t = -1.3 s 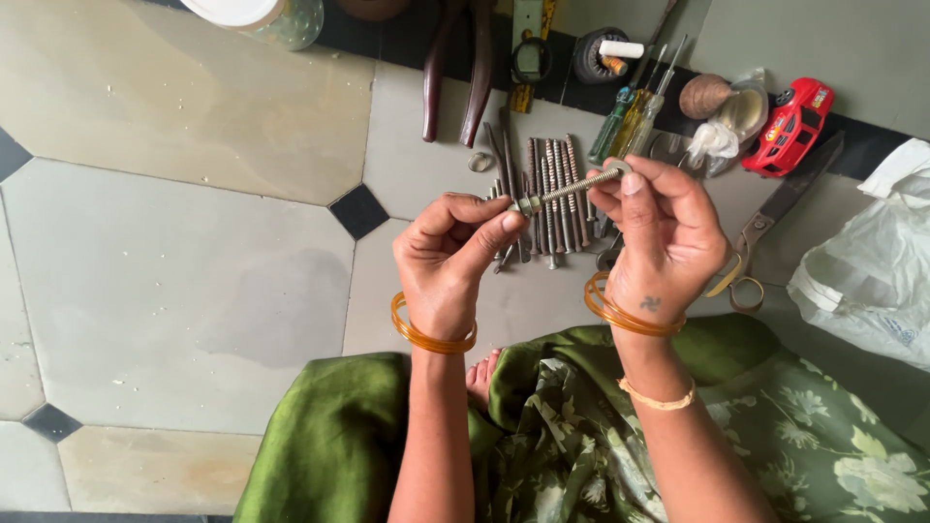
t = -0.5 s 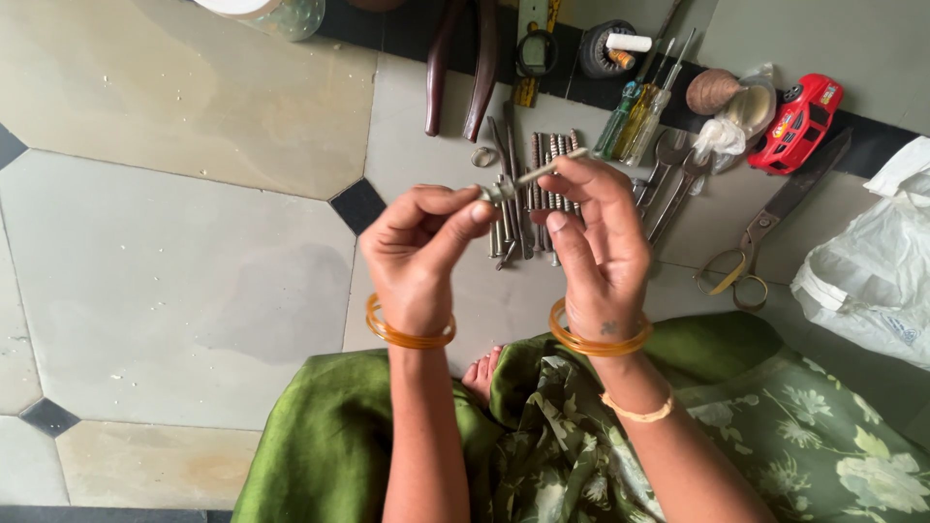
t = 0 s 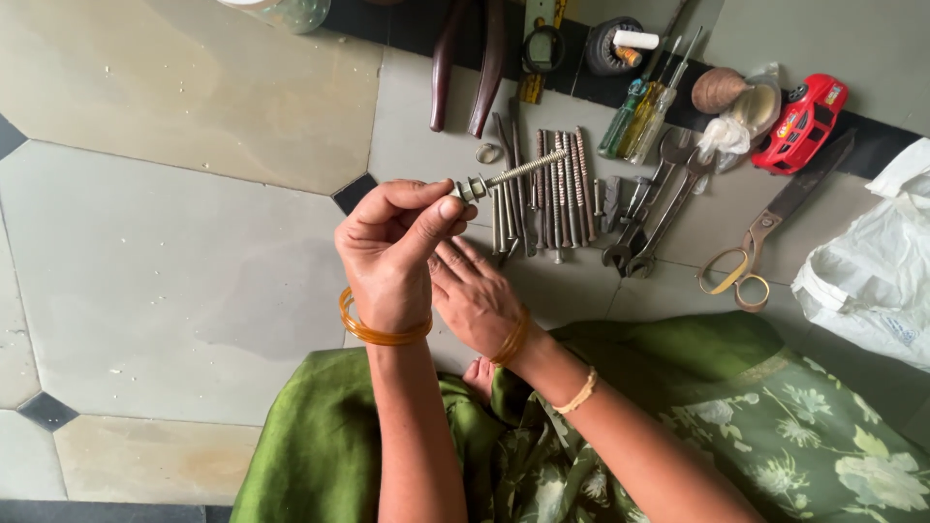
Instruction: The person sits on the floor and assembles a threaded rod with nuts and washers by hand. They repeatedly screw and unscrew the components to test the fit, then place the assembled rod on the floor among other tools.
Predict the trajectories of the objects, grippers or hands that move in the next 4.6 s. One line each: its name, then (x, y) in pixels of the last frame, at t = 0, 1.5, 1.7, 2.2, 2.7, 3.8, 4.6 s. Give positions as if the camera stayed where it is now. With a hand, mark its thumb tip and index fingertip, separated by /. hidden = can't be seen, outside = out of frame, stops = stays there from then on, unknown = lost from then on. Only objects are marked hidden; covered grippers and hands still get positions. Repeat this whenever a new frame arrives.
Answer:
long threaded bolt with nuts and washers: (506, 176) (553, 203) (566, 216) (542, 198) (544, 190) (552, 209) (553, 212)
steel hex nut: hidden (609, 193) (624, 210) (596, 188) (599, 173) (601, 206) (604, 211)
thin steel washer: (481, 186) (524, 209) (542, 219) (516, 205) (519, 202) (523, 212) (527, 214)
left hand: (449, 203)/(443, 189) (491, 223)/(483, 209) (503, 233)/(498, 217) (483, 219)/(476, 206) (485, 218)/(478, 205) (488, 219)/(486, 205) (492, 222)/(489, 204)
right hand: (433, 293)/(426, 257) (616, 200)/(618, 172) (635, 190)/(619, 199) (729, 176)/(642, 194) (688, 189)/(647, 167) (629, 215)/(621, 196) (639, 200)/(606, 215)

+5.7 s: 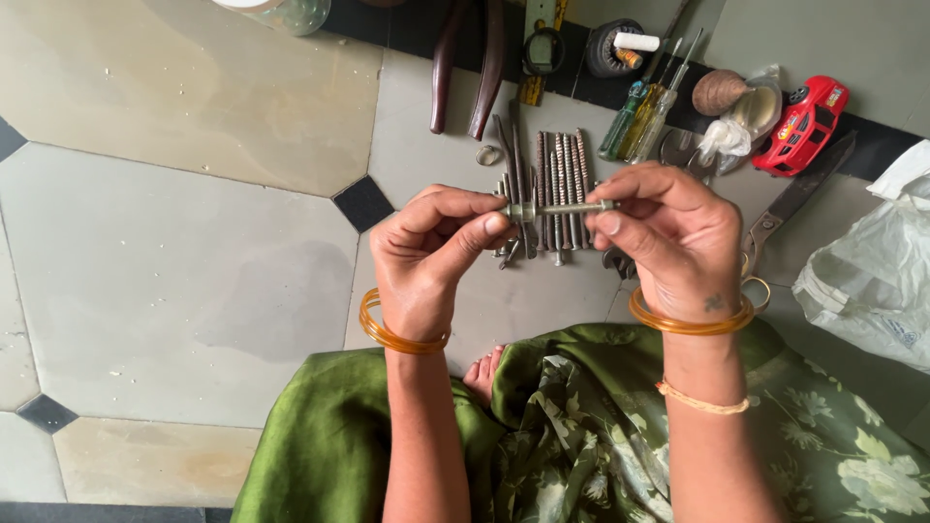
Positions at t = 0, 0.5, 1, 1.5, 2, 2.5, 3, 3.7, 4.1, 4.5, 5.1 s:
long threaded bolt with nuts and washers: (558, 209) (556, 211) (559, 210) (569, 214) (577, 224) (583, 220) (591, 222) (591, 207) (593, 228) (553, 226) (565, 245)
steel hex nut: (606, 206) (602, 211) (603, 209) hidden hidden hidden hidden (582, 205) (569, 220) hidden hidden
thin steel washer: (532, 212) (530, 211) (534, 212) (546, 214) (555, 222) (561, 219) (571, 221) hidden hidden hidden hidden
left hand: (497, 221)/(494, 203) (493, 214)/(490, 200) (498, 218)/(495, 200) (507, 220)/(504, 205) (512, 224)/(512, 206) (520, 228)/(519, 210) (526, 224)/(525, 206) (540, 217)/(540, 182) (550, 216)/(547, 202) (536, 224)/(520, 217) (536, 216)/(519, 220)
right hand: (618, 211)/(616, 194) (611, 217)/(602, 214) (621, 198)/(606, 202) (615, 193)/(601, 202) (616, 196)/(604, 222) (620, 192)/(609, 208) (638, 190)/(615, 200) (586, 221)/(590, 185) (576, 237)/(587, 196) (569, 251)/(576, 219) (561, 225)/(546, 213)

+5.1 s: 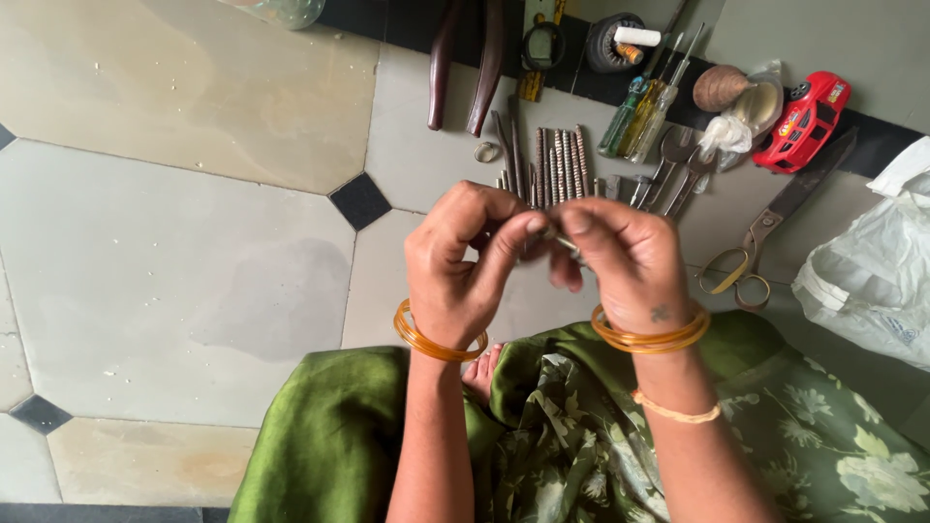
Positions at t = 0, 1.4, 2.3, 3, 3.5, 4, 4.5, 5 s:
long threaded bolt with nuts and washers: (562, 243) (519, 210) (508, 195) (504, 193) (502, 186) (540, 208) (487, 163) (472, 182)
steel hex nut: hidden (528, 214) (524, 196) (517, 195) (518, 185) (521, 212) (472, 171) (459, 186)
left hand: (534, 213)/(517, 217) (488, 193)/(488, 196) (481, 188)/(475, 191) (475, 187)/(469, 186) (475, 186)/(469, 185) (510, 234)/(510, 187) (462, 196)/(465, 163) (447, 201)/(446, 167)
right hand: (559, 223)/(544, 211) (550, 236)/(527, 224) (568, 234)/(530, 227) (571, 228)/(536, 203) (564, 224)/(548, 198) (544, 211)/(541, 189) (445, 279)/(441, 258) (463, 266)/(454, 254)

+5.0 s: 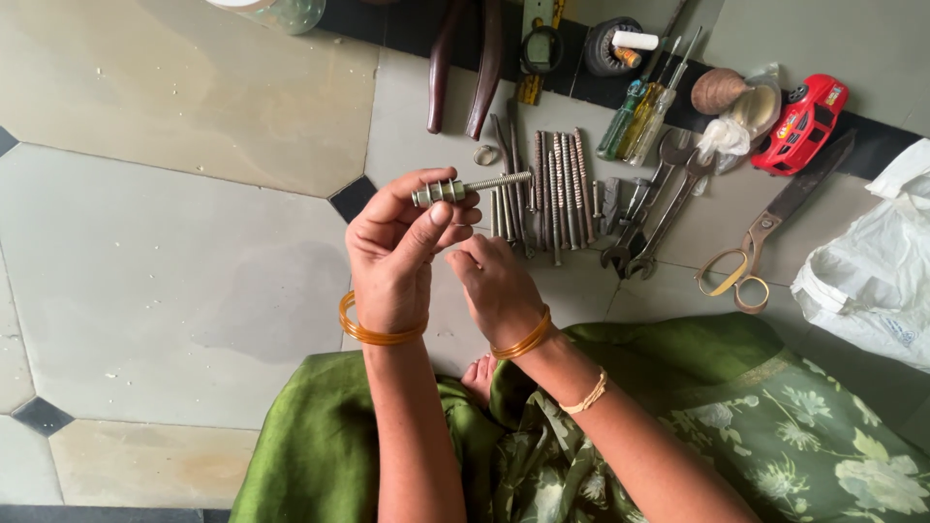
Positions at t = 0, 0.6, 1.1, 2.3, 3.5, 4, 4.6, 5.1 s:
long threaded bolt with nuts and washers: (471, 186) (555, 210) (542, 205) (537, 220) (468, 183) (542, 200) (559, 193) (514, 166)
steel hex nut: (458, 190) (539, 218) hidden (536, 227) (465, 193) (532, 210) hidden hidden
thin steel washer: hidden (592, 175) (583, 178) (537, 188) hidden hidden hidden hidden
left hand: (446, 205)/(445, 171) (533, 236)/(528, 210) (514, 231)/(510, 214) (579, 260)/(523, 186) (442, 195)/(476, 151) (521, 225)/(530, 187) (551, 224)/(548, 171) (490, 207)/(500, 167)
right hand: (462, 269)/(453, 257) (601, 187)/(626, 156) (585, 194)/(599, 175) (559, 237)/(548, 210) (473, 253)/(477, 214) (620, 181)/(625, 165) (594, 192)/(599, 164) (573, 219)/(566, 185)

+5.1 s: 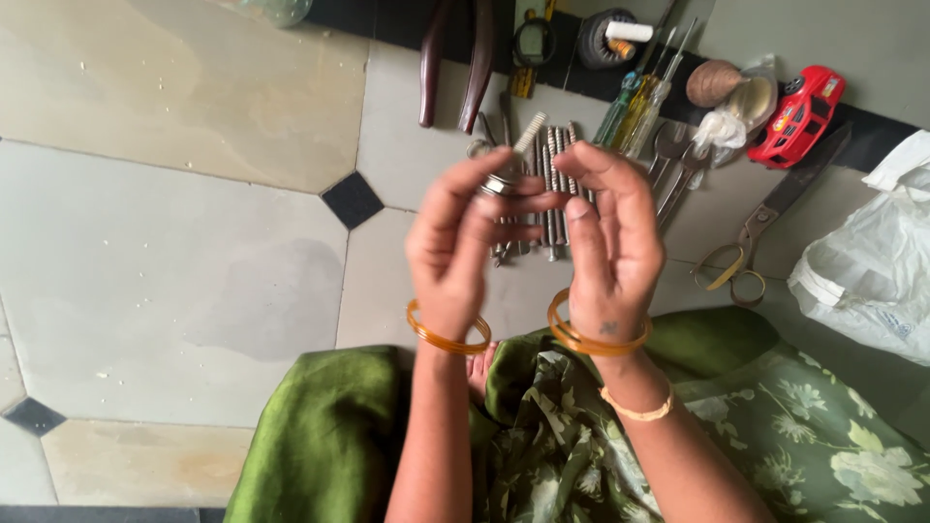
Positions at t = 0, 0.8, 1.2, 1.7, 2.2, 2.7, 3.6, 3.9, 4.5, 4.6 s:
long threaded bolt with nuts and washers: (513, 158) (467, 184) (549, 197) (540, 174) (523, 170) (550, 170) (503, 196) (506, 195) (536, 206) (536, 210)
thin steel washer: hidden hidden (590, 168) (529, 193) hidden hidden hidden hidden hidden hidden
left hand: (488, 200)/(498, 160) (430, 188)/(452, 190) (510, 199)/(535, 193) (518, 206)/(525, 177) (493, 195)/(512, 172) (463, 210)/(530, 142) (483, 194)/(485, 188) (486, 196)/(489, 184) (515, 209)/(509, 195) (516, 208)/(511, 196)
right hand: (573, 213)/(565, 178) (494, 215)/(491, 201) (600, 173)/(600, 148) (562, 216)/(547, 178) (532, 211)/(514, 176) (526, 219)/(565, 164) (551, 214)/(561, 191) (555, 212)/(550, 188) (543, 221)/(546, 187) (546, 224)/(554, 199)

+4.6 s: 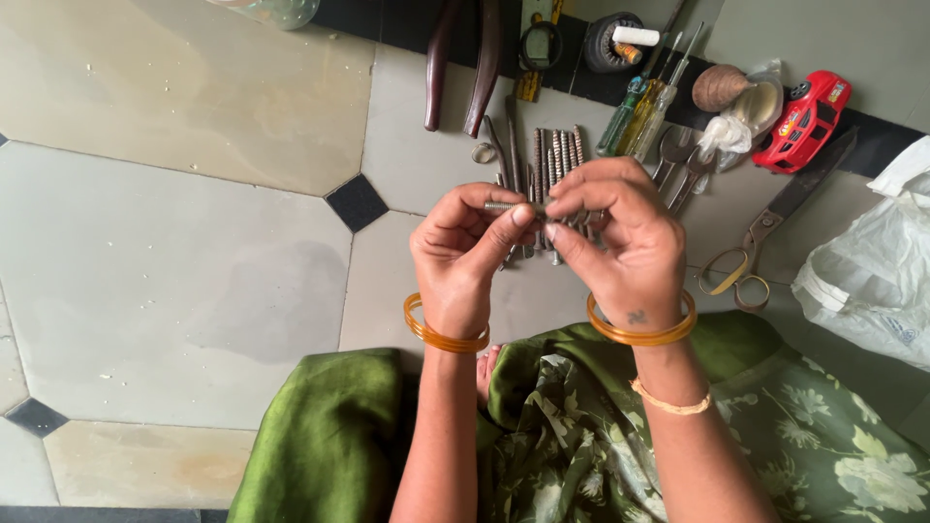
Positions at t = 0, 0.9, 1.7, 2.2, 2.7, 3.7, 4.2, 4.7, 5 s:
long threaded bolt with nuts and washers: (538, 212) (525, 213) (513, 206) (481, 175) (495, 182) stops
clear jar of coloured balls: (285, 12) (285, 12) (285, 12) (285, 12) (285, 2) (463, 267) (459, 286) (458, 294) (458, 293)
white round jar lid: outside outside outside outside outside (395, 208) (447, 291) (396, 218) (428, 203)
left hand: (518, 210)/(513, 198) (514, 209)/(512, 196) (500, 195)/(501, 177) (456, 166)/(414, 117) (305, 7)/outside (470, 295)/(476, 269) (444, 335)/(458, 251) (393, 209)/(387, 187) (422, 195)/(399, 133)
right hand: (547, 225)/(556, 200) (569, 198)/(551, 223) (518, 228)/(523, 201) (473, 239)/(472, 195) (455, 253)/(465, 203) (438, 272)/(448, 235) (419, 311)/(448, 244) (419, 327)/(472, 241) (421, 328)/(461, 254)

